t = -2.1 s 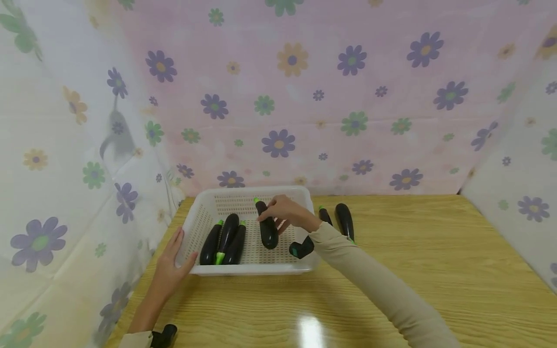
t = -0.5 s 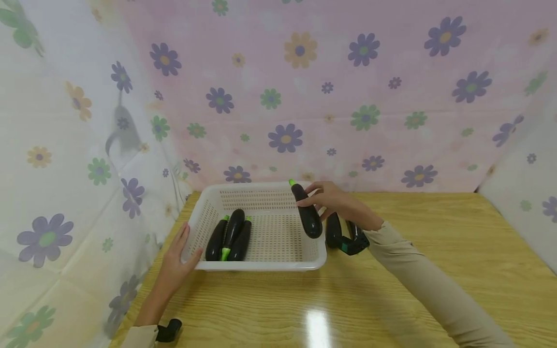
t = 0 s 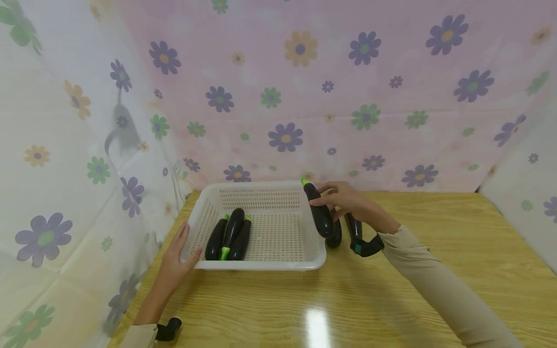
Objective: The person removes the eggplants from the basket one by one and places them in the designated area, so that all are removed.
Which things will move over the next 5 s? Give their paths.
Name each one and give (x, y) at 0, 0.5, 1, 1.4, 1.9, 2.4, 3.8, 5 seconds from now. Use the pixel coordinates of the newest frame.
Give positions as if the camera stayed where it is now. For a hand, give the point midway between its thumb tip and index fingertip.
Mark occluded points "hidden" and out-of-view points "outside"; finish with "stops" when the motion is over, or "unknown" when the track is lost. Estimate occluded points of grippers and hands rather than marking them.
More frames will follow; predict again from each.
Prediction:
dark eggplant with green stem: (319, 211) (329, 211) (336, 212) (344, 213) (353, 218) (361, 219) (374, 225) (378, 229)
right hand: (320, 197) (330, 196) (337, 198) (346, 201) (354, 204) (363, 205) (378, 211) (381, 217)

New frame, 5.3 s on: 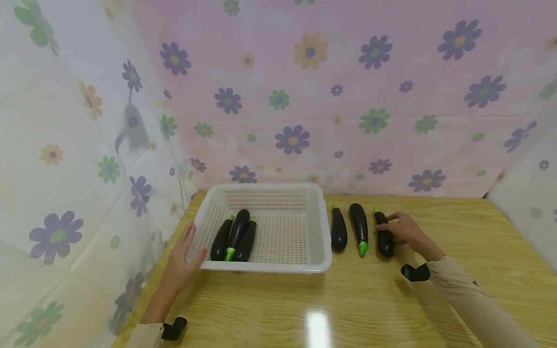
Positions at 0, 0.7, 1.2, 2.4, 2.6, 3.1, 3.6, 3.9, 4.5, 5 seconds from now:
right hand: (388, 223) (387, 222) (386, 218) (366, 201) (358, 199) (345, 199) (335, 199) (328, 199) (318, 200) (311, 202)

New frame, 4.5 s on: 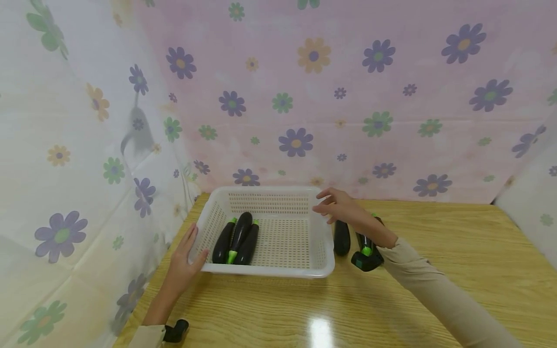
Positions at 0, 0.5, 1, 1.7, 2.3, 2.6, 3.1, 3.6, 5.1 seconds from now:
right hand: (321, 203) (313, 204) (307, 206) (294, 210) (280, 216) (273, 218) (258, 226) (251, 236) (257, 234)

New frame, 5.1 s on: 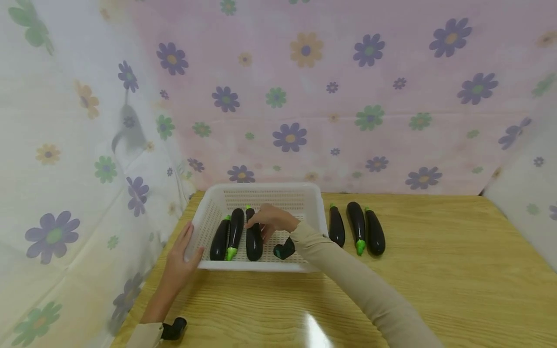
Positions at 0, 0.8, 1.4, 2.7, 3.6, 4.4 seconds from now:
dark eggplant with green stem: (253, 236) (263, 223) (275, 216) (306, 207) (336, 206) (356, 210)
right hand: (252, 228) (265, 218) (276, 205) (308, 193) (339, 191) (361, 196)

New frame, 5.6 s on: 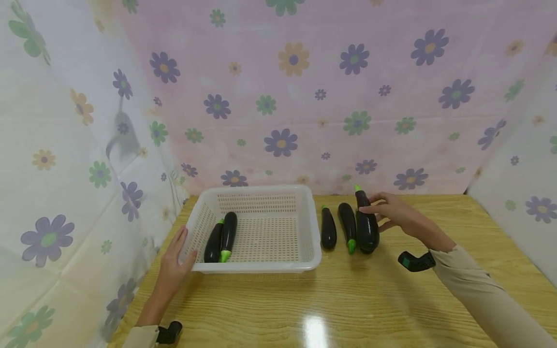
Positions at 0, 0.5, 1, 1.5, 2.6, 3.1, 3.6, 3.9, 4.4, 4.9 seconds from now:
dark eggplant with green stem: (366, 219) (375, 226) (379, 230) (385, 234) (381, 233) (380, 233) (377, 227) stops
right hand: (370, 206) (378, 211) (383, 216) (389, 220) (387, 220) (387, 220) (386, 211) (377, 205) (346, 199) (320, 197)

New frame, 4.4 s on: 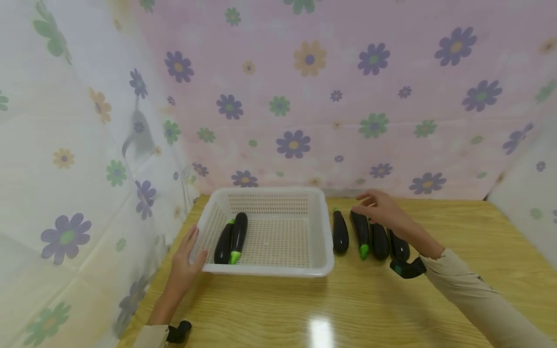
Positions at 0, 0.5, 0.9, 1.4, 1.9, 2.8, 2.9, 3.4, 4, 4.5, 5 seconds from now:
right hand: (361, 204) (334, 202) (315, 205) (296, 211) (281, 213) (257, 219) (255, 221) (247, 226) stops

